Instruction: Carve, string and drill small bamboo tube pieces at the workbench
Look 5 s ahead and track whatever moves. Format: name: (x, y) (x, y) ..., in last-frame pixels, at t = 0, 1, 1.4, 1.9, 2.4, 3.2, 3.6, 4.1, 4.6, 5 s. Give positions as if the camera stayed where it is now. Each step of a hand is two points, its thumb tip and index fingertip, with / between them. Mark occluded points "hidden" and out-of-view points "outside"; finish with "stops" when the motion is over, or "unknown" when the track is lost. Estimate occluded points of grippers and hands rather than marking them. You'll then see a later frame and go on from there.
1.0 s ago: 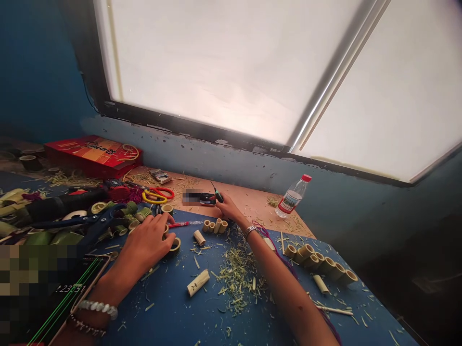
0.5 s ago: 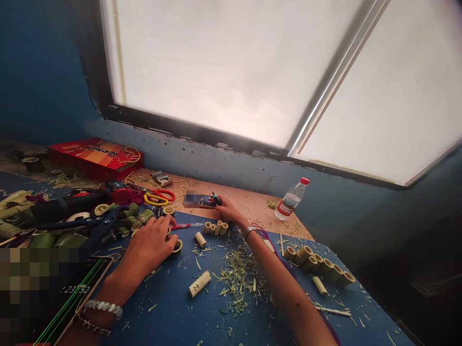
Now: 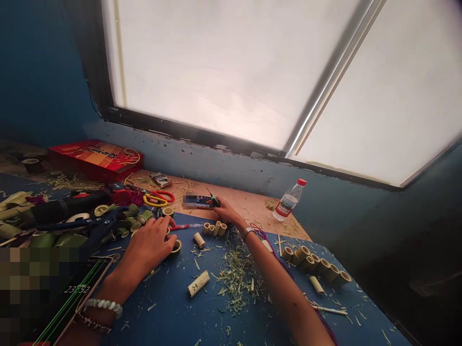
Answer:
green and black handled carving knife: (214, 199) (219, 197) (218, 196) (212, 197) (220, 195) (217, 196) (217, 195) (216, 195) (217, 195) (199, 190)
right hand: (216, 211)/(208, 204) (217, 207)/(213, 200) (217, 206)/(211, 199) (212, 207)/(204, 201) (219, 203)/(213, 197) (217, 205)/(213, 200) (217, 205)/(213, 200) (218, 206)/(213, 200) (218, 204)/(213, 199) (196, 207)/(198, 198)

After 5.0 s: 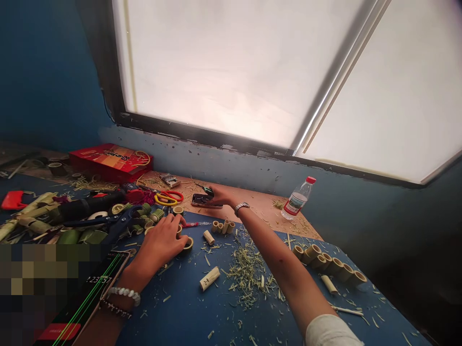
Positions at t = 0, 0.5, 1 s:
green and black handled carving knife: (206, 189) (202, 191) (214, 184)
right hand: (205, 205)/(206, 196) (198, 189)/(200, 187) (206, 189)/(212, 187)

